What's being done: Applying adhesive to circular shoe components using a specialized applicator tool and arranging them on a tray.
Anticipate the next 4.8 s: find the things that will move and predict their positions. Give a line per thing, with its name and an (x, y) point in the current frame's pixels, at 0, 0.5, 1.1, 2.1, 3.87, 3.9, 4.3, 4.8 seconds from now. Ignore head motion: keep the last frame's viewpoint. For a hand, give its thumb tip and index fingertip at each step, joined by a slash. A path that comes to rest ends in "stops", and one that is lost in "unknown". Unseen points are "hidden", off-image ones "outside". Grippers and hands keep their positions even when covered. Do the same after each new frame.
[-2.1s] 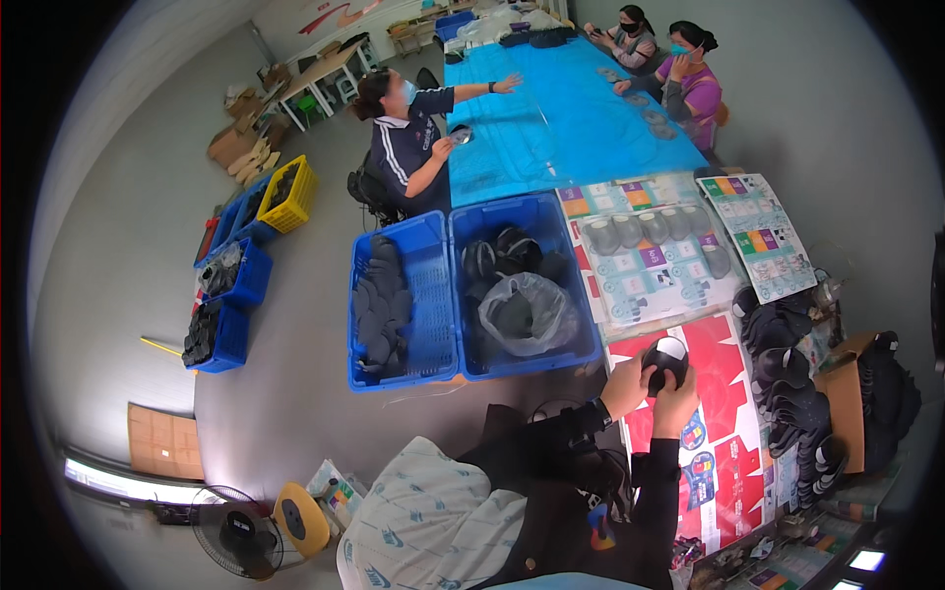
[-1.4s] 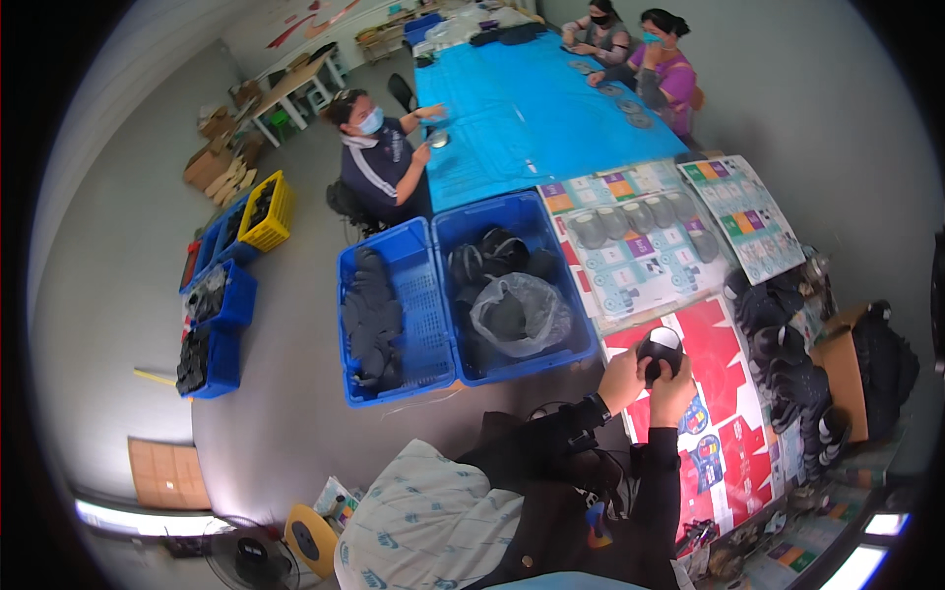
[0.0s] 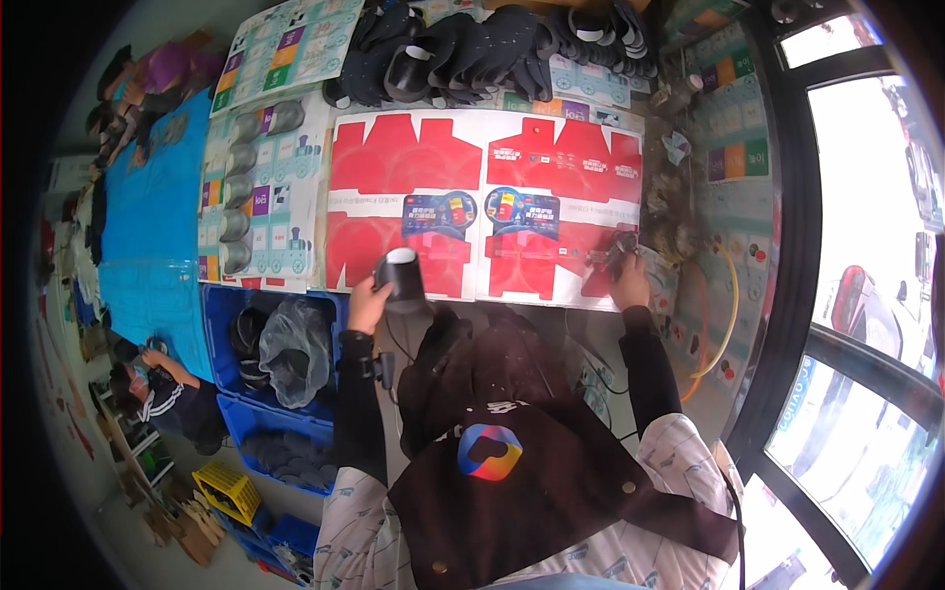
black curved shoe toe piece: (402, 279) (508, 226) (504, 221) (511, 220) stops
adhesive spray gun with hose: (617, 254) (584, 266) (539, 226) (554, 240) (558, 234) (558, 237) (553, 229) (553, 250)
left hand: (390, 283)/(389, 283) (498, 228)/(486, 225) (483, 221)/(480, 216) (504, 217)/(499, 216) (505, 217)/(494, 214) (507, 217)/(495, 214) stops
right hand: (613, 278)/(629, 253) (584, 294)/(583, 271) (540, 236)/(542, 229) (560, 251)/(562, 243) (563, 250)/(561, 241) (563, 251)/(562, 242) (559, 245)/(558, 238) (551, 266)/(554, 255)

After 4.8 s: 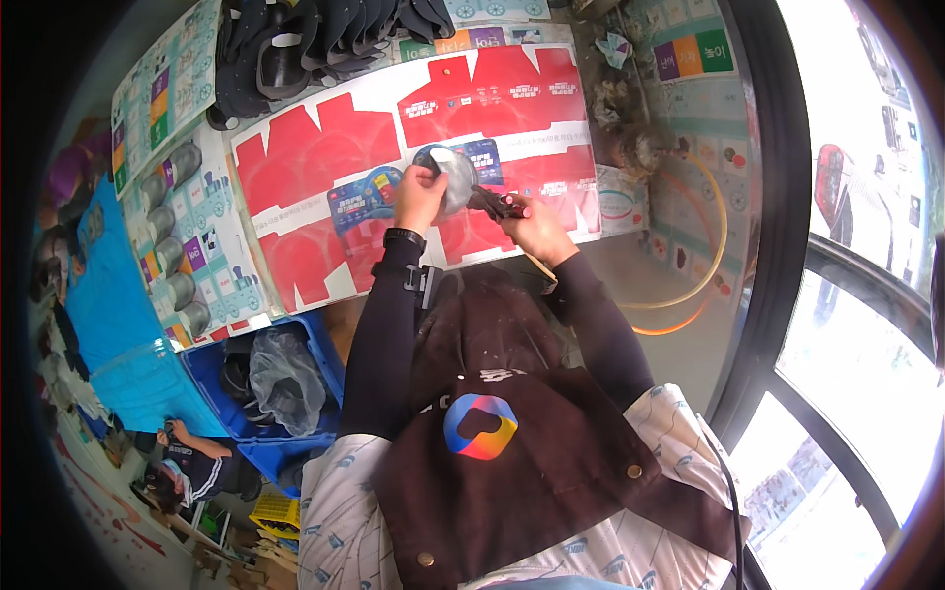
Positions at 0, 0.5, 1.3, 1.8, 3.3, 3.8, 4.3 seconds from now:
black curved shoe toe piece: (447, 178) (430, 184) (421, 185) (436, 182) (431, 182) (193, 225) (185, 205)
adhesive spray gun with hose: (498, 205) (467, 176) (463, 183) (474, 170) (509, 170) (504, 176) (473, 194)
left hand: (445, 176)/(429, 176) (403, 181)/(401, 184) (380, 181)/(383, 185) (403, 184)/(403, 190) (421, 190)/(413, 195) (195, 246)/(190, 248) (194, 225)/(202, 216)
right hand: (501, 222)/(502, 206) (472, 192)/(469, 184) (465, 193)/(461, 188) (477, 186)/(475, 173) (518, 197)/(515, 173) (521, 198)/(504, 182) (490, 226)/(476, 194)

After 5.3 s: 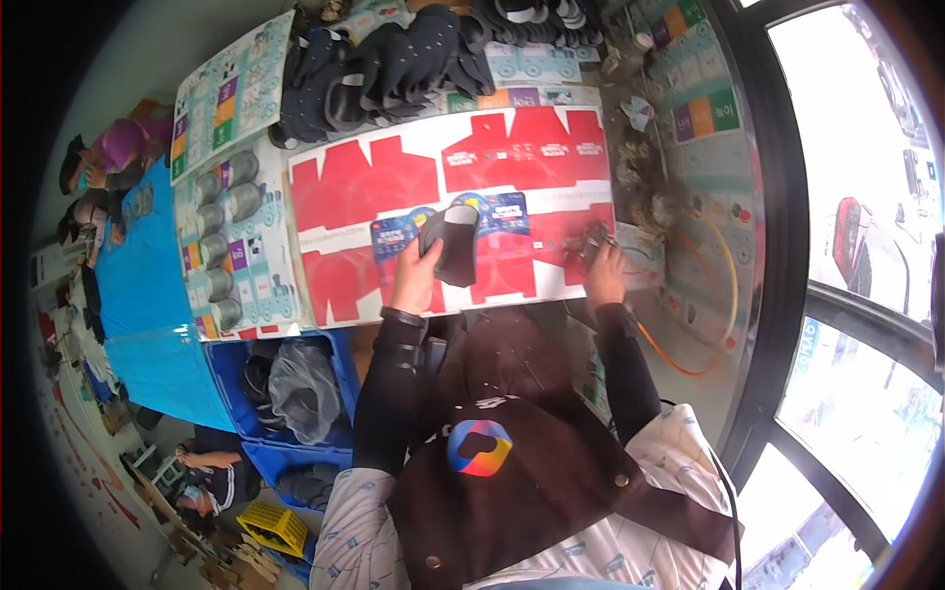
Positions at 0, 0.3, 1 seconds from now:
black curved shoe toe piece: (452, 245) (497, 245) (462, 269)
left hand: (438, 239)/(444, 229) (485, 244)/(475, 234) (450, 267)/(445, 274)
right hand: (598, 260)/(605, 244) (499, 243)/(502, 237) (572, 275)/(589, 248)

